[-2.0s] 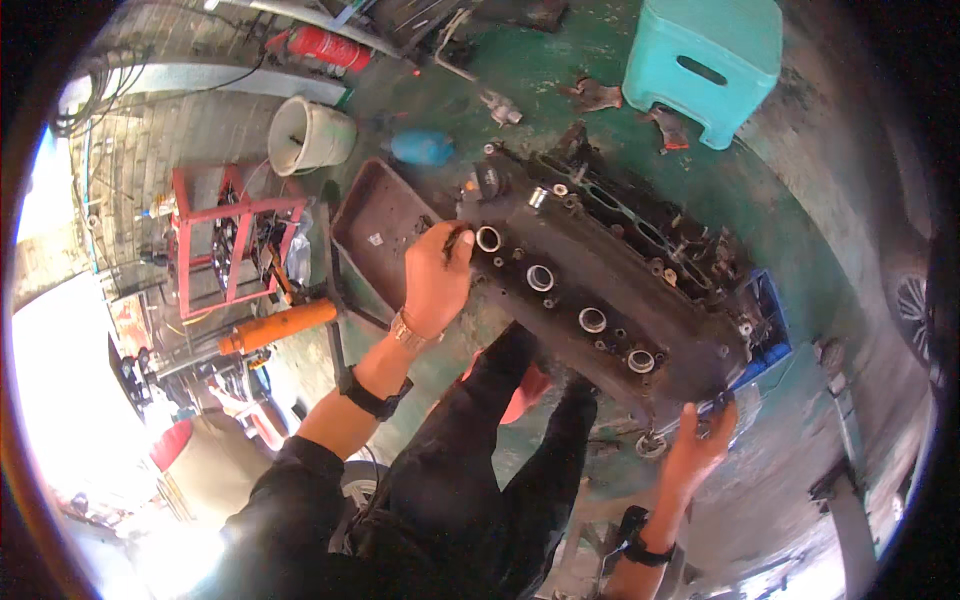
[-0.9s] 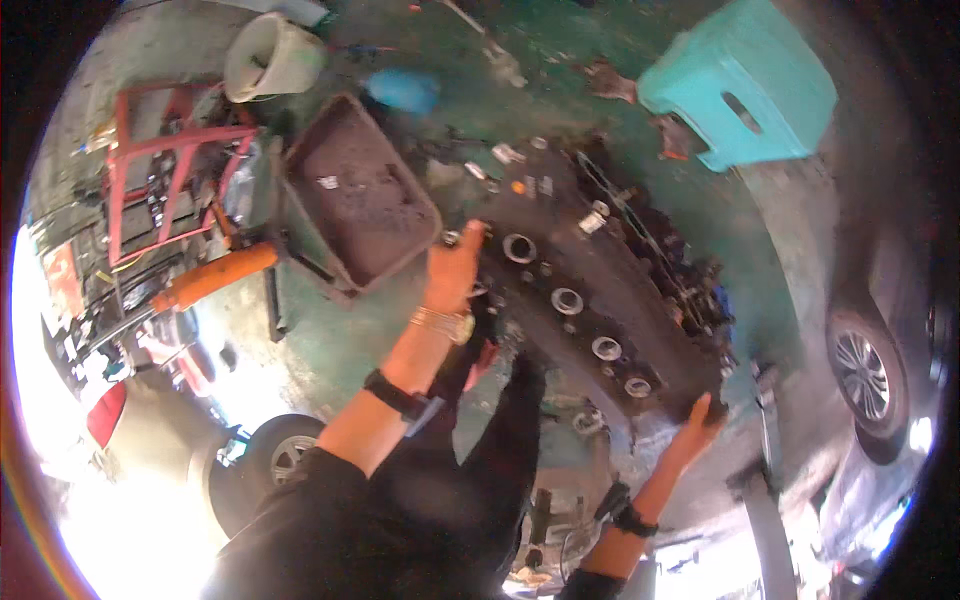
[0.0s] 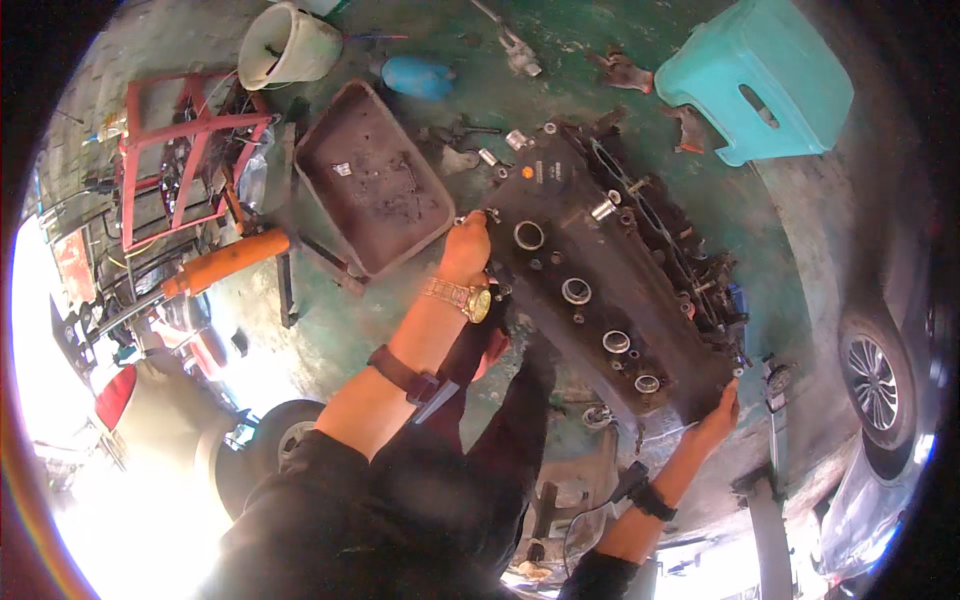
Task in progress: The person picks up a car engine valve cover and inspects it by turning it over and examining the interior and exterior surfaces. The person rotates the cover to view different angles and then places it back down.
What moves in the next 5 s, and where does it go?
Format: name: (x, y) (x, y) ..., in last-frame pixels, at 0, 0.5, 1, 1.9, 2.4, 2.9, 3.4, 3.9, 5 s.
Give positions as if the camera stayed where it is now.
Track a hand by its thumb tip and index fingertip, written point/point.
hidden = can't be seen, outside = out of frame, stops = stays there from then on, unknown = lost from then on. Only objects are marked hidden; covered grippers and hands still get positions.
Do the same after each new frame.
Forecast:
dark engine valve cover: (605, 288) (600, 293) (585, 326) (554, 383) (568, 376) (564, 378) (509, 421) (439, 441) (589, 344)
left hand: (482, 210)/(498, 218) (481, 213)/(492, 225) (457, 251)/(479, 259) (416, 314)/(438, 317) (426, 309)/(450, 303) (428, 308)/(454, 302) (390, 345)/(408, 340) (338, 401)/(360, 398) (444, 253)/(463, 248)
right hand: (736, 380)/(728, 377) (741, 399)/(731, 393) (727, 420)/(725, 415) (704, 454)/(693, 445) (713, 454)/(701, 444) (710, 458)/(700, 447) (671, 501)/(681, 493) (661, 523)/(668, 517) (729, 452)/(717, 437)

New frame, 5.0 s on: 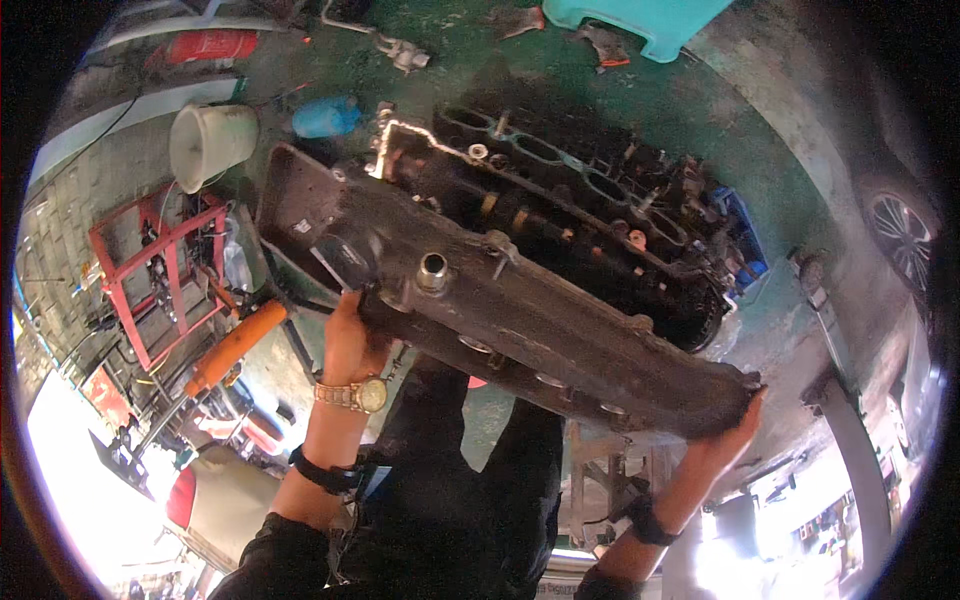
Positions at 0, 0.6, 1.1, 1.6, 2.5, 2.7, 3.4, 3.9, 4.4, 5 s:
dark engine valve cover: (533, 322) (536, 311) (540, 309) (541, 306) (537, 304) (540, 305) (536, 294) (532, 292) (534, 292) (526, 301)
small dark bolt: hidden hidden hidden hidden hidden hidden hidden (705, 266) (770, 302) (744, 378)
left hand: (359, 282)/(378, 269) (357, 269)/(378, 261) (354, 271)/(372, 265) (357, 270)/(377, 263) (353, 265)/(376, 255) (352, 266)/(376, 249) (359, 262)/(386, 248) (363, 263)/(389, 250) (360, 263)/(384, 249) (349, 258)/(374, 246)
right hand: (762, 392)/(743, 376) (743, 356)/(735, 347) (719, 358)/(730, 344) (652, 387)/(710, 371) (638, 385)/(706, 366) (639, 387)/(704, 364) (713, 282)/(725, 273) (705, 275)/(715, 272) (784, 297)/(779, 298) (756, 383)/(751, 368)

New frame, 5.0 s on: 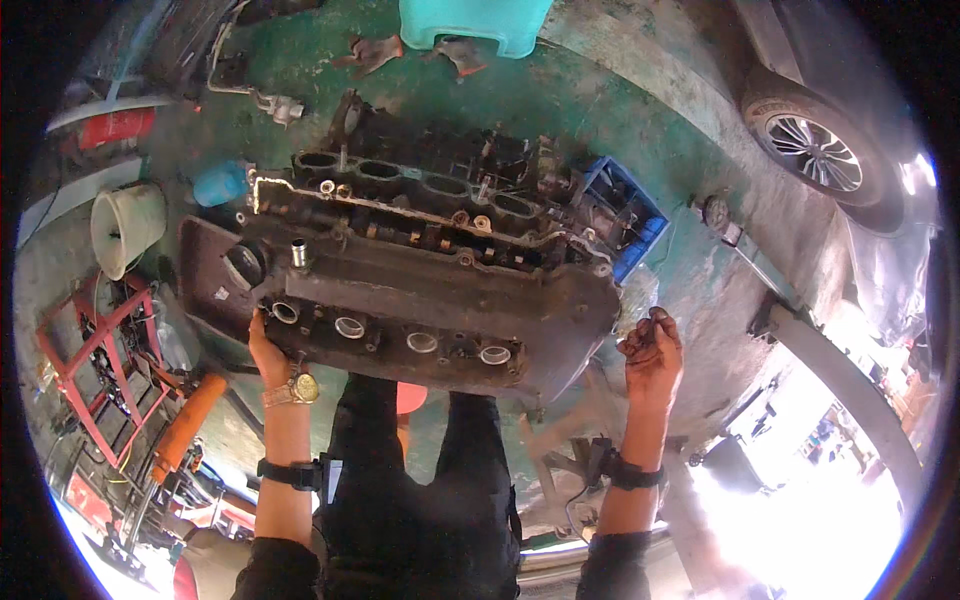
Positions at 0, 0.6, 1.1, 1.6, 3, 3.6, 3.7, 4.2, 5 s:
dark engine valve cover: (420, 312) (420, 308) (420, 307) (420, 307) (418, 302) (417, 290) (418, 289) (412, 280) (412, 279)
left hand: (254, 309)/(274, 294) (255, 304)/(275, 291) (260, 307)/(278, 294) (260, 312)/(279, 298) (257, 314)/(273, 306) (259, 311)/(276, 300) (262, 307)/(280, 297) (257, 292)/(276, 281) (258, 290)/(275, 280)
right hand: (663, 325)/(655, 313) (608, 335)/(600, 338) (605, 329)/(601, 324) (607, 323)/(599, 318) (608, 308)/(604, 310) (619, 309)/(610, 310) (621, 310)/(611, 309) (619, 310)/(607, 311) (618, 315)/(604, 330)

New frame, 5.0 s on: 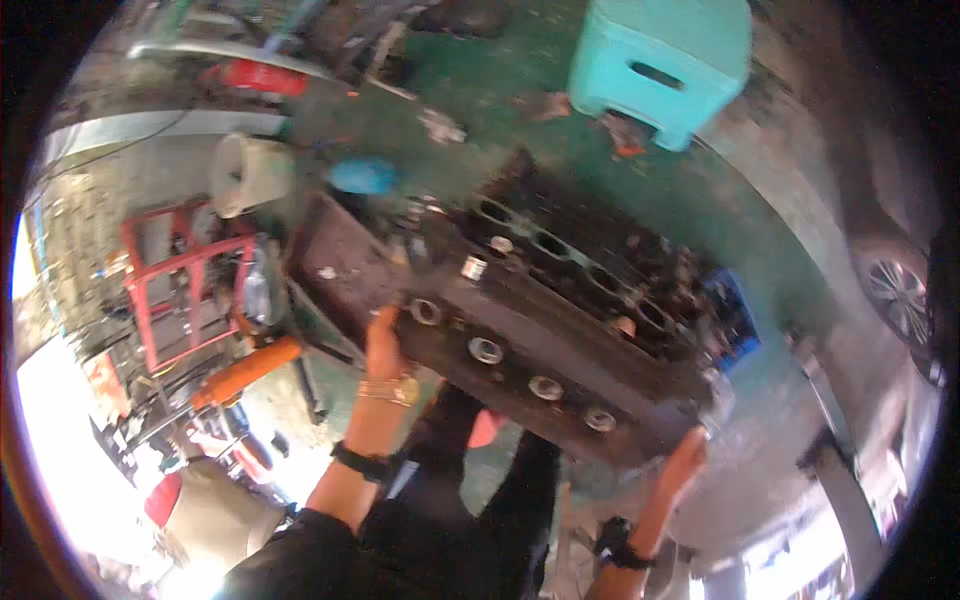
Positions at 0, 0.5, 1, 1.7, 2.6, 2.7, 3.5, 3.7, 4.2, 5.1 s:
left hand: (392, 301)/(411, 297) (386, 300)/(402, 297) (377, 296)/(398, 294) (377, 289)/(393, 294) (386, 286)/(403, 285) (385, 286)/(403, 286) (375, 284)/(399, 284) (374, 277)/(397, 279) (377, 291)/(395, 291) (378, 289)/(398, 286)
right hand: (699, 428)/(682, 436) (689, 424)/(675, 428) (689, 416)/(680, 419) (700, 410)/(683, 418) (687, 409)/(677, 413) (687, 409)/(677, 413) (693, 411)/(703, 408) (694, 400)/(707, 398) (700, 403)/(710, 397) (720, 402)/(698, 397)

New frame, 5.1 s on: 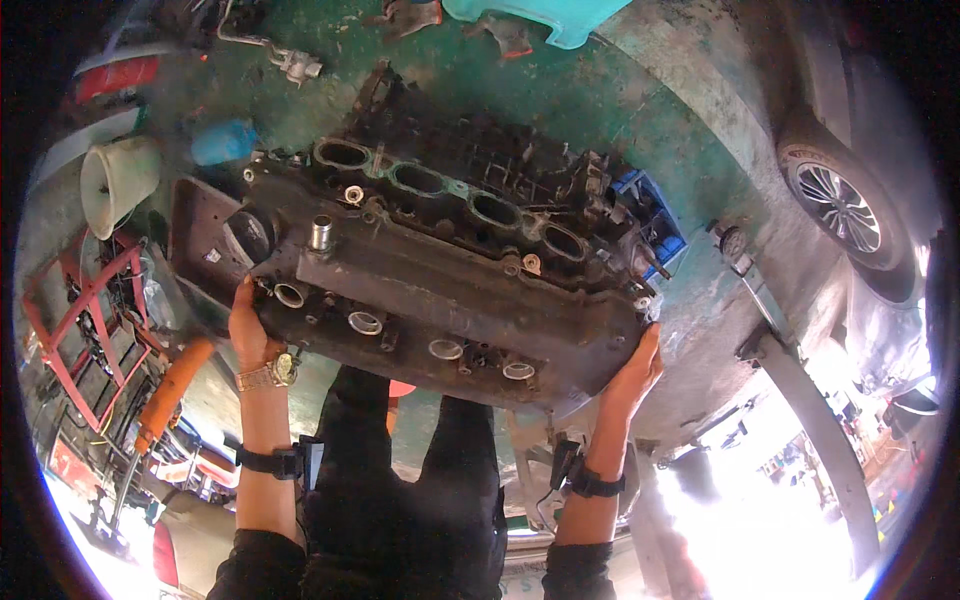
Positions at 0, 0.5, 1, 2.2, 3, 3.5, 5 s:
dark engine valve cover: (439, 304) (440, 305) (443, 306) (392, 273) (395, 279) (379, 297) (342, 299)
left hand: (246, 275)/(267, 263) (249, 289)/(251, 274) (249, 280)/(266, 272) (195, 250)/(209, 247) (196, 252)/(210, 247) (174, 264)/(188, 259) (198, 268)/(208, 252)
right hand: (657, 327)/(630, 320) (666, 331)/(641, 326) (659, 326)/(633, 322) (553, 376)/(581, 358) (551, 376)/(578, 351) (558, 370)/(566, 347) (601, 369)/(592, 350)

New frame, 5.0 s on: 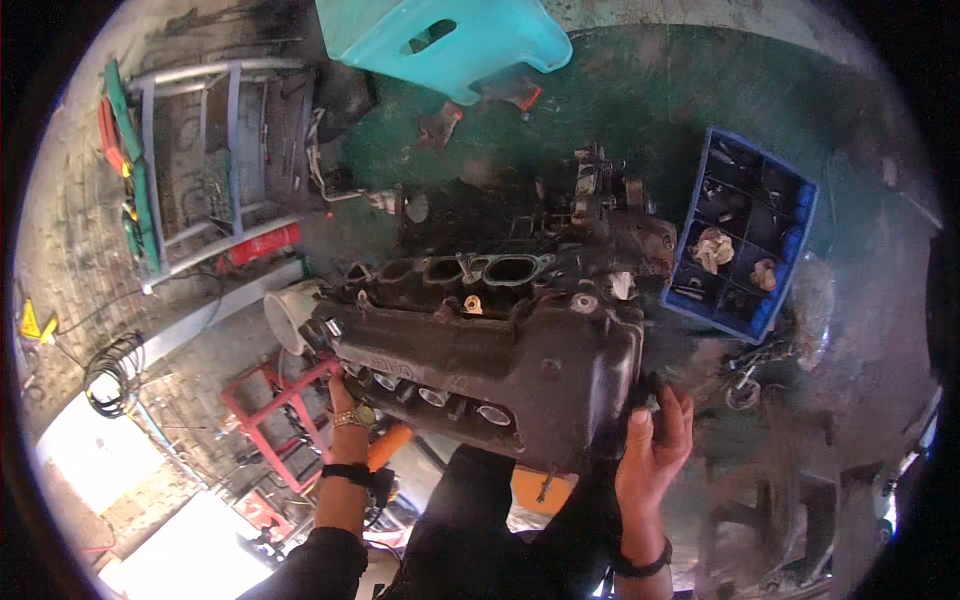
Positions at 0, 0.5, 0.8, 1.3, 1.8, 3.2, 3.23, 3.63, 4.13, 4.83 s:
dark engine valve cover: (473, 375) (468, 370) (471, 370) (474, 373) (468, 385) (472, 448) (474, 449) (477, 434) (474, 409) (477, 402)
left hand: (340, 363)/(349, 353) (353, 364)/(367, 357) (360, 366)/(375, 359) (360, 367)/(377, 359) (362, 370)/(376, 363) (349, 417)/(363, 404) (351, 419)/(364, 406) (359, 413)/(372, 403) (370, 404)/(382, 399) (369, 399)/(380, 391)
right hand: (638, 406)/(653, 382) (656, 387)/(667, 364) (657, 390)/(672, 370) (671, 393)/(669, 387) (640, 430)/(670, 403) (674, 523)/(701, 484) (672, 522)/(700, 484) (641, 487)/(664, 457) (605, 433)/(642, 409) (677, 404)/(682, 388)

